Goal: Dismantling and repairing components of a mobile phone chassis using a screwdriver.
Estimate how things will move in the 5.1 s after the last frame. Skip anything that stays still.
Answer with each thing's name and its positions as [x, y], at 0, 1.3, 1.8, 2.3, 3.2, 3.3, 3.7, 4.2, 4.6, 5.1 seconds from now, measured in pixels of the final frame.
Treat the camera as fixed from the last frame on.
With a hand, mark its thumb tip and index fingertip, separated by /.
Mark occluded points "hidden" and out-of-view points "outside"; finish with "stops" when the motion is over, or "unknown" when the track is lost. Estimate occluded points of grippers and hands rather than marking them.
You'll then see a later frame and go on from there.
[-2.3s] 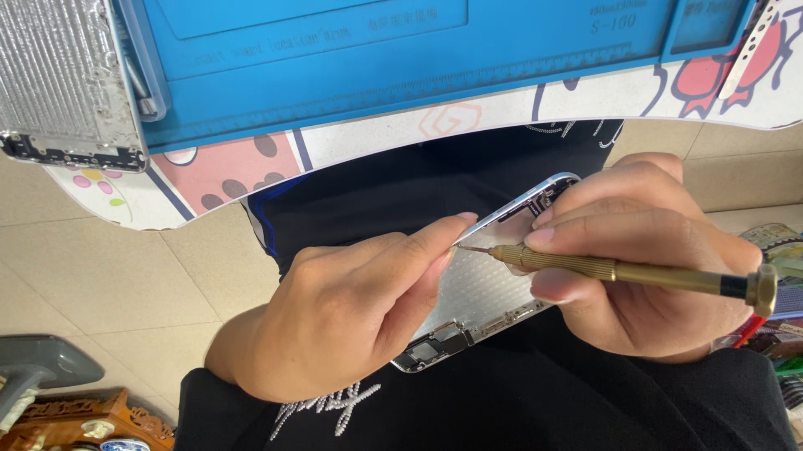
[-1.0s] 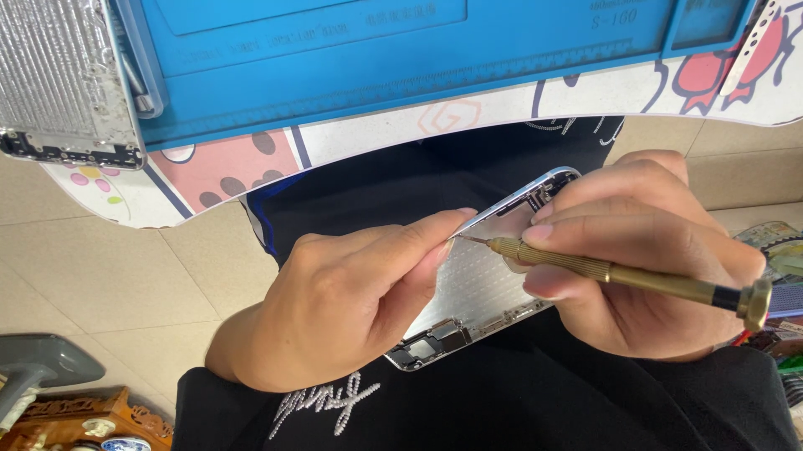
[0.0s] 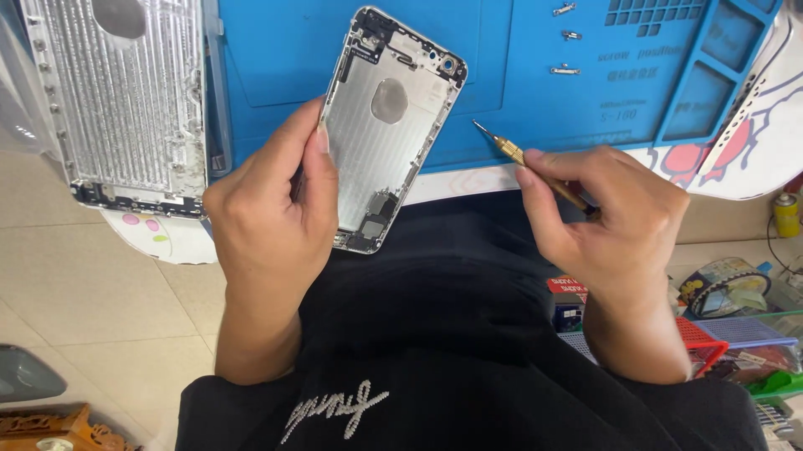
gold precision screwdriver: [542, 173] [559, 187] [573, 186] [545, 187] [562, 173] [566, 170] [568, 167] [566, 167] [561, 169] [536, 179]
left hand: [318, 129]/[316, 106] [319, 124]/[323, 99] [320, 117]/[316, 82] [322, 114]/[316, 81] [320, 109]/[317, 88] [321, 110]/[318, 81] [323, 106]/[320, 78] [324, 108]/[319, 77] [323, 107]/[321, 83] [324, 107]/[322, 84]
right hand: [527, 164]/[543, 163] [531, 277]/[534, 180] [553, 177]/[548, 151] [520, 160]/[523, 148] [526, 159]/[538, 138] [530, 155]/[545, 138] [527, 144]/[538, 141] [520, 143]/[533, 142] [518, 147]/[526, 139] [508, 157]/[511, 147]

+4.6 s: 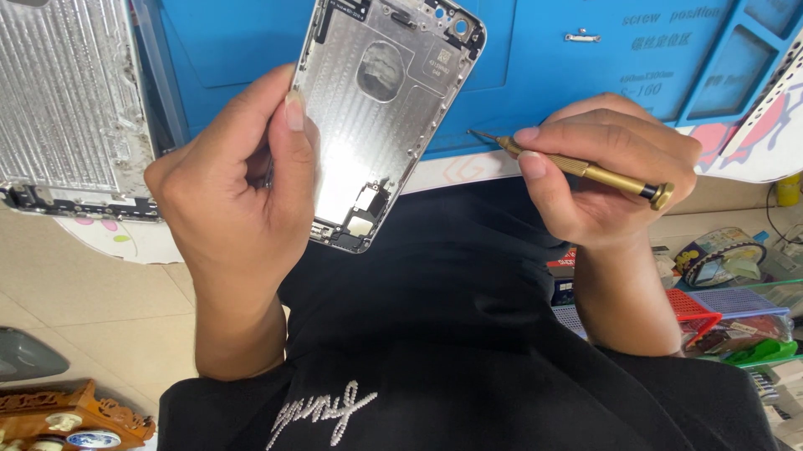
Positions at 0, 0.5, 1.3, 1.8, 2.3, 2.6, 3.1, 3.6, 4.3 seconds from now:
silver phone chassis: [373, 111] [373, 112] [374, 111] [374, 99] [378, 96] [380, 96] [382, 96] [374, 106] [374, 106]
gold precision screwdriver: [573, 165] [545, 179] [545, 179] [563, 174] [567, 187] [570, 186] [570, 184] [628, 269] [621, 323]
left hand: [294, 99]/[290, 71] [296, 100]/[292, 71] [296, 98]/[292, 69] [293, 95]/[292, 58] [313, 69]/[309, 29] [310, 64]/[312, 24] [318, 60]/[310, 23] [484, 317]/[457, 258] [510, 369]/[494, 357]
right hand: [525, 138]/[534, 130] [513, 152]/[517, 141] [512, 152]/[513, 148] [526, 151]/[539, 132] [532, 168]/[542, 151] [533, 170]/[542, 151] [534, 166]/[542, 147] [606, 283]/[588, 251] [603, 347]/[572, 310]

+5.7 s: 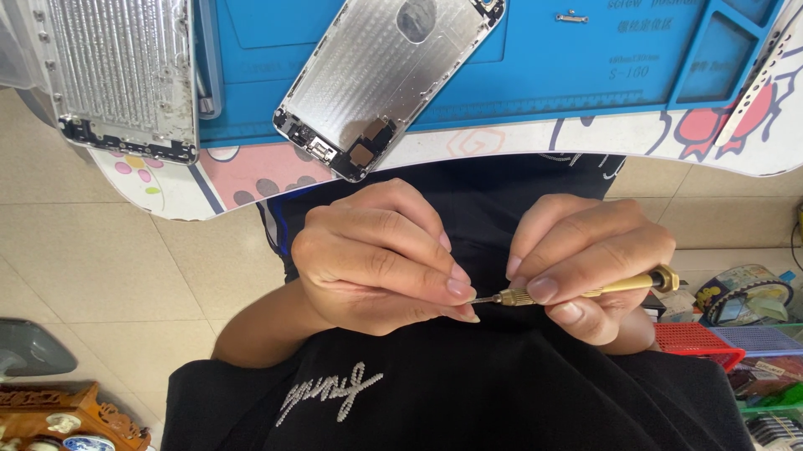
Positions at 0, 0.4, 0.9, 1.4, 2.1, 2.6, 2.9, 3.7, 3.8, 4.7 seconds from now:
silver phone chassis: [386, 63] [386, 63] [386, 63] [386, 63] [386, 63] [386, 63] [386, 63] [392, 49] [392, 40] [395, 22]
gold precision screwdriver: [577, 291] [581, 281] [585, 276] [580, 268] [583, 265] [579, 245] [548, 220] [470, 105] [468, 98] [460, 93]
left hand: [470, 322]/[458, 292] [476, 309]/[462, 283] [481, 307]/[464, 284] [484, 290]/[465, 272] [486, 290]/[466, 269] [418, 234]/[393, 194] [364, 142]/[346, 118] [356, 58]/[351, 28] [352, 64]/[354, 25] [362, 58]/[358, 21]
right hand: [559, 307]/[542, 290] [559, 297]/[541, 282] [560, 291]/[543, 276] [562, 285]/[538, 267] [559, 279]/[543, 264] [567, 254]/[571, 229] [536, 223]/[552, 199] [450, 90]/[457, 72] [451, 90]/[462, 71] [436, 96]/[456, 73]

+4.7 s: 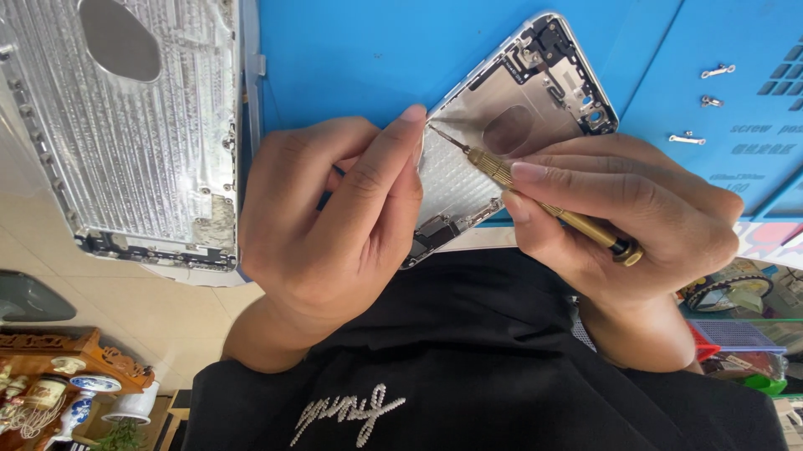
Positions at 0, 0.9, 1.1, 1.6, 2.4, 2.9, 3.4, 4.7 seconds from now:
silver phone chassis: [479, 150] [479, 150] [479, 150] [470, 169] [471, 166] [465, 167] [462, 173] [450, 140]
gold precision screwdriver: [536, 192] [526, 194] [517, 199] [507, 189] [508, 184] [497, 193] [499, 191] outside
left hand: [409, 132]/[416, 114] [410, 133]/[418, 112] [405, 134]/[419, 109] [389, 144]/[410, 119] [393, 137]/[405, 123] [396, 137]/[405, 115] [401, 133]/[397, 121] [395, 295]/[381, 321]
right hand: [502, 183]/[535, 168] [490, 185]/[522, 166] [471, 200]/[514, 170] [464, 204]/[515, 194] [473, 196]/[517, 167] [473, 180]/[501, 185] [475, 176]/[502, 187] outside

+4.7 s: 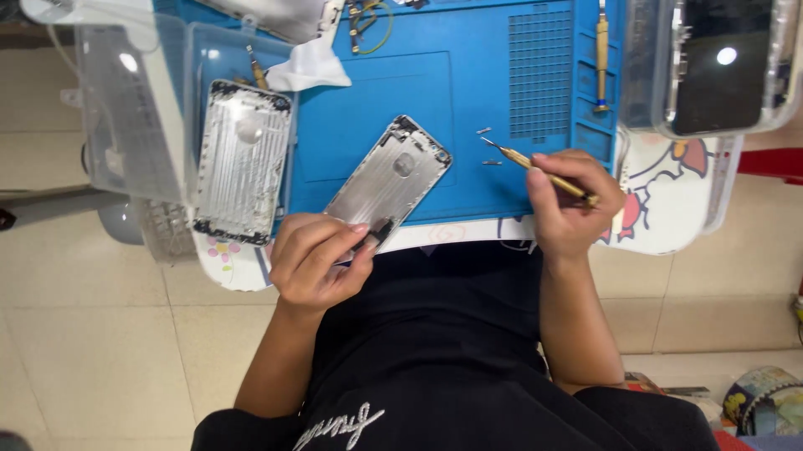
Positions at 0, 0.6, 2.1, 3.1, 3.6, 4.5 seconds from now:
gold precision screwdriver: [542, 172] [459, 204] stops
left hand: [369, 234]/[360, 227] [398, 240]/[372, 215] [400, 235]/[383, 219] [400, 235]/[385, 219] [400, 237]/[384, 219] [390, 247]/[361, 210]
right hand: [533, 168]/[541, 160] [469, 206]/[454, 198] [459, 206]/[448, 194] [463, 209]/[451, 197] stops

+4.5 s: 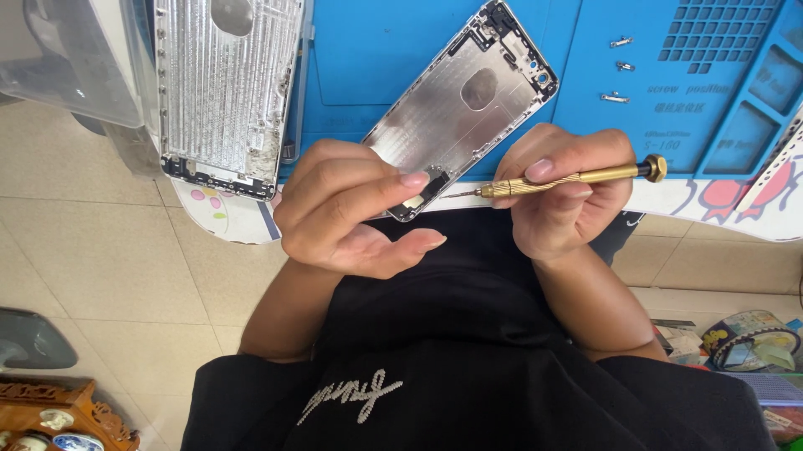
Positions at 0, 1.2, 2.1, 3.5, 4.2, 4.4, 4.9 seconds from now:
silver phone chassis: [453, 110] [453, 110] [452, 106] [478, 291] [490, 361] [505, 376] [529, 330]
gold precision screwdriver: [555, 182] [552, 180] [582, 182] outside outside outside outside
left hand: [447, 232]/[413, 179] [458, 207]/[435, 194] [463, 190]/[398, 61] [419, 235]/[564, 268] outside/[620, 379] outside/[654, 383] outside/[635, 290]
right hand: [576, 196]/[551, 165] [562, 188]/[538, 168] [604, 195]/[575, 168] outside outside outside outside

